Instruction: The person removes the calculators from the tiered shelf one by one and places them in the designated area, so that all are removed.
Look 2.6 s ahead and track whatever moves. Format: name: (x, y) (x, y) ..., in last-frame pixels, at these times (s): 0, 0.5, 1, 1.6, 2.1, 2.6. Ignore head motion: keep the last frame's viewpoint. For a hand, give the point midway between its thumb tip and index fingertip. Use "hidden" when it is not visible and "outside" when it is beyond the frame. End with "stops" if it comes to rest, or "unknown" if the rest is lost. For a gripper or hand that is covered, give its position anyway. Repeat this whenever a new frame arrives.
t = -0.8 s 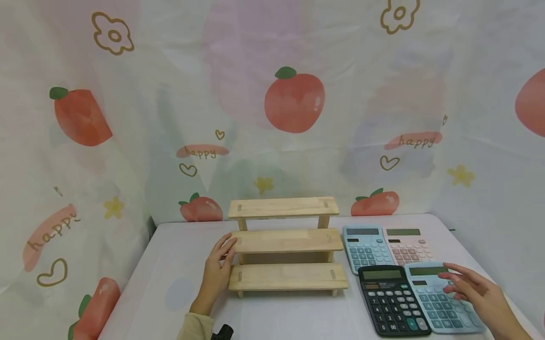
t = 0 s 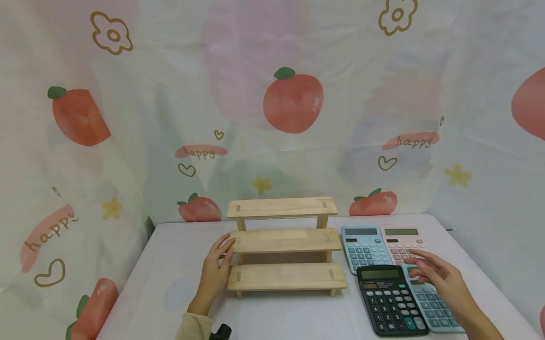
right hand: (417, 253) (403, 246) (390, 239) (372, 230) (353, 225) (342, 225)

